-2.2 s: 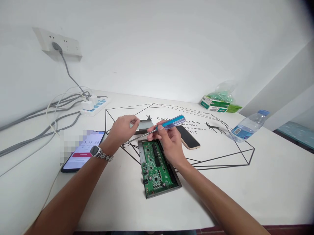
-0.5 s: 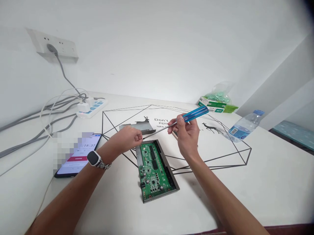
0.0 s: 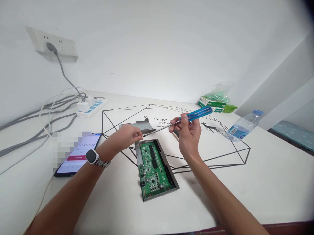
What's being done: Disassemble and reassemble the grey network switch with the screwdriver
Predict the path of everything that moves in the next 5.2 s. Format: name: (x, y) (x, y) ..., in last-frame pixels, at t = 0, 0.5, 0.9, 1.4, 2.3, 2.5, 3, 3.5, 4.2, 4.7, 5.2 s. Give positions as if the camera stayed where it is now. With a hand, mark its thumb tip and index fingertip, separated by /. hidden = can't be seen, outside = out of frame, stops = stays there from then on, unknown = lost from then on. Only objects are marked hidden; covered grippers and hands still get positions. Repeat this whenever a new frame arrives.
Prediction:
blue-handled screwdriver: (181, 120) (182, 120) (180, 116) (155, 115) (146, 115) stops
right hand: (184, 113)/(182, 117) (185, 113)/(183, 117) (173, 117)/(171, 113) (148, 124)/(145, 126) (138, 124)/(146, 130) (140, 127)/(140, 128) (141, 128)/(142, 130) (142, 130)/(138, 129) (142, 130)/(138, 127) (141, 127)/(143, 129) (142, 126)/(138, 125)

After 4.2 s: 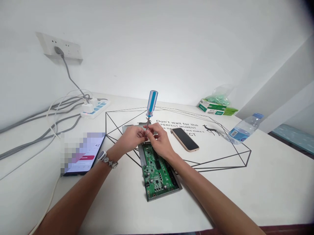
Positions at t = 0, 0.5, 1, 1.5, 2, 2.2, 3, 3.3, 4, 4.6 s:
blue-handled screwdriver: (149, 116) (150, 117) (150, 117) (151, 117) (150, 117) (152, 116) (153, 117) (151, 118) (151, 117) (156, 118)
right hand: (147, 131)/(143, 128) (146, 129)/(148, 131) (147, 128)/(143, 127) (146, 127)/(148, 130) (144, 126)/(147, 126) (149, 121)/(144, 116) (149, 118)/(152, 118) (154, 118)/(150, 117) (147, 117)/(154, 121) (152, 116)/(159, 120)

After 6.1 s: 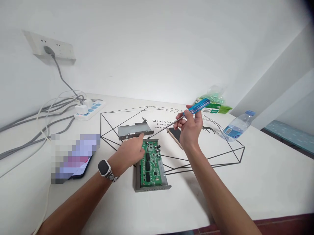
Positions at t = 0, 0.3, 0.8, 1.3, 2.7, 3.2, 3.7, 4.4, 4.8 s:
blue-handled screwdriver: (183, 117) (175, 119) (151, 129) (163, 124) (175, 118) (169, 114) (167, 116) stops
left hand: (141, 148)/(143, 136) (131, 127)/(130, 130) (130, 130)/(130, 134) (133, 127)/(132, 131) (141, 138)/(140, 142) (149, 139)/(150, 137) (145, 142)/(147, 139) (140, 142)/(138, 142) (140, 142)/(137, 142)
right hand: (185, 109)/(188, 108) (174, 112)/(178, 114) (150, 126)/(153, 127) (163, 118)/(168, 118) (172, 112)/(176, 112) (163, 119)/(162, 123) (162, 120)/(162, 126) (162, 120)/(162, 125) (160, 122)/(158, 124)

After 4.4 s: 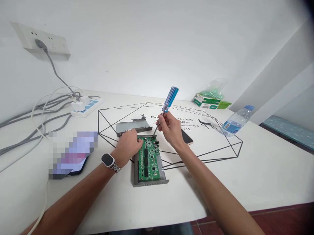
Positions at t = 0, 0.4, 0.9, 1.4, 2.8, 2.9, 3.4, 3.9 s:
blue-handled screwdriver: (164, 112) (162, 110) (159, 111) (159, 111) (161, 112) (163, 112) (161, 111) (157, 111)
left hand: (138, 138)/(135, 139) (138, 138)/(135, 138) (139, 138)/(135, 138) (137, 142)/(135, 141) (140, 140)/(139, 137) (140, 140)/(139, 138) (138, 141)/(138, 139) (154, 133)/(154, 132)
right hand: (159, 116)/(159, 120) (157, 118)/(156, 120) (154, 121)/(156, 123) (154, 122)/(155, 125) (153, 122)/(154, 125) (154, 122)/(153, 123) (153, 123)/(152, 122) (151, 123)/(155, 128)

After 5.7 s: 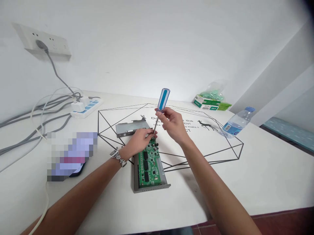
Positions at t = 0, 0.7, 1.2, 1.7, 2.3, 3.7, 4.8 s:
blue-handled screwdriver: (159, 114) (161, 114) (160, 113) (160, 114) (174, 110) (162, 121) (146, 108)
left hand: (154, 134)/(158, 137) (156, 133)/(159, 136) (155, 134)/(158, 137) (155, 133)/(157, 137) (148, 135)/(150, 134) (127, 138)/(125, 140) (142, 133)/(141, 135)
right hand: (157, 112)/(156, 113) (157, 111)/(159, 117) (155, 109)/(164, 120) (155, 109)/(164, 120) (164, 108)/(163, 111) (159, 115)/(159, 119) (142, 112)/(142, 119)

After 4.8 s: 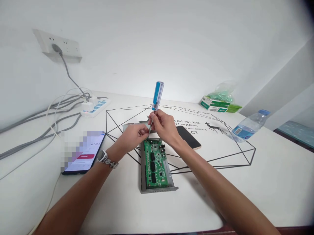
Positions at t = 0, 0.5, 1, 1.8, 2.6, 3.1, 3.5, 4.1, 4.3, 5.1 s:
right hand: (151, 113)/(150, 120) (150, 116)/(148, 123) (142, 118)/(150, 122) (143, 122)/(151, 126) (144, 121)/(151, 125) (147, 121)/(145, 121) (145, 122)/(152, 123) (147, 119)/(146, 117) (149, 120)/(148, 122) (149, 113)/(146, 114)

